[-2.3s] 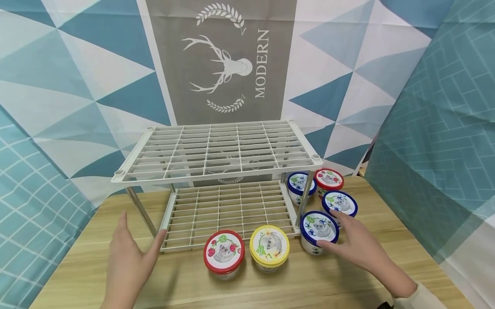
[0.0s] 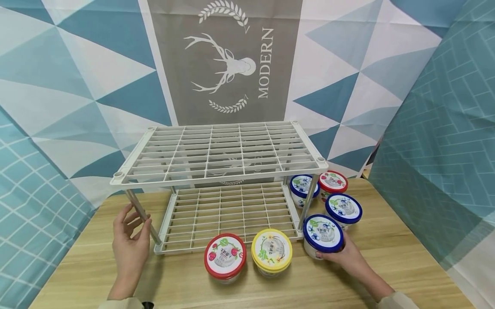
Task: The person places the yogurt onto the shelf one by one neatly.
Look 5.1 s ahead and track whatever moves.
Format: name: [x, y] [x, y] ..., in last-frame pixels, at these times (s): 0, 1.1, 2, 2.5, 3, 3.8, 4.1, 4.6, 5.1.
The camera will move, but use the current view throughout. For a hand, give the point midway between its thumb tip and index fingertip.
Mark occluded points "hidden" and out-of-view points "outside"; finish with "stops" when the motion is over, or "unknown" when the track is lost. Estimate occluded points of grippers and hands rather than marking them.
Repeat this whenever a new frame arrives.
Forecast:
blue-lidded yogurt tub: [323, 237] [329, 235] [338, 225] [347, 218] [355, 208] [364, 188] [360, 182] [347, 170] [324, 158]
right hand: [323, 241] [329, 238] [338, 225] [344, 215] [350, 200] [360, 179] [355, 171] [339, 156] [321, 145]

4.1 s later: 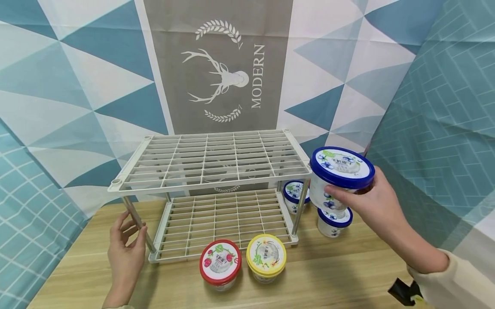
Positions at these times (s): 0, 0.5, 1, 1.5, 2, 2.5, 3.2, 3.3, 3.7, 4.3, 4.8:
blue-lidded yogurt tub: [340, 179] [327, 167] [308, 158] [289, 152] [272, 150] [257, 150] [232, 151] [230, 151] [219, 152] [203, 153] [194, 153]
right hand: [341, 174] [327, 160] [310, 150] [289, 145] [272, 145] [255, 143] [231, 143] [228, 143] [218, 143] [201, 145] [192, 146]

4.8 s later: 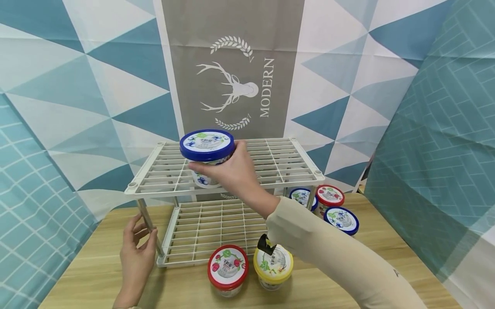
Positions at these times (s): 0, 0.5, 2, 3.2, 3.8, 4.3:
blue-lidded yogurt tub: [208, 158] [204, 159] [193, 161] stops
right hand: [206, 151] [200, 152] [190, 154] [190, 162] [189, 167] [193, 163]

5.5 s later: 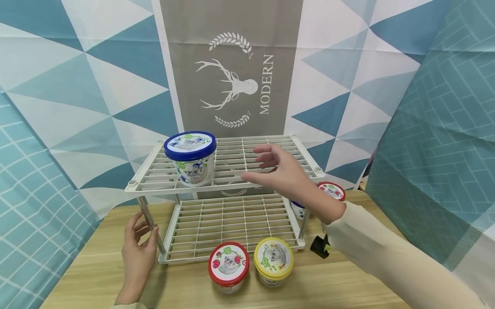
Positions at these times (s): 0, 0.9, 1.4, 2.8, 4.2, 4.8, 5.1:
right hand: [243, 163] [279, 193] [292, 217] [288, 260] [275, 264] [271, 265] [271, 264]

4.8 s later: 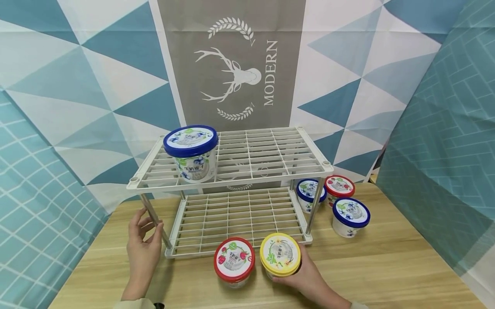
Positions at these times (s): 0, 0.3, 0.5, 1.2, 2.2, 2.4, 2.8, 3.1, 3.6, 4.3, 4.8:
yellow-lidded yogurt tub: [280, 257] [280, 257] [280, 257] [281, 255] [286, 244] [288, 242] [288, 241] [288, 240] [288, 239] [289, 238] [289, 234]
right hand: [277, 262] [277, 260] [278, 260] [280, 259] [287, 248] [288, 246] [288, 244] [288, 242] [288, 239] [288, 238] [289, 233]

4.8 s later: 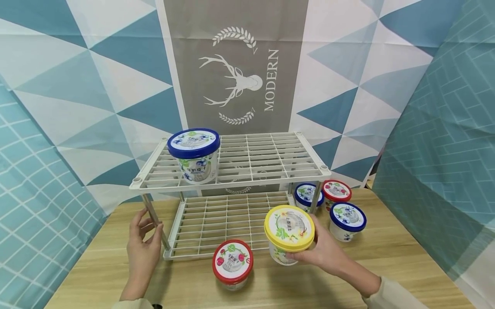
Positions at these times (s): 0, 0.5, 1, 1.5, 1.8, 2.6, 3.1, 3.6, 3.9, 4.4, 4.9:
yellow-lidded yogurt tub: [288, 234] [288, 229] [287, 226] [284, 221] [282, 217] [278, 204] [277, 197] [273, 187] [268, 183] [268, 174] [267, 168]
right hand: [287, 235] [287, 229] [286, 224] [283, 220] [281, 215] [277, 203] [276, 194] [272, 184] [268, 180] [266, 172] [265, 165]

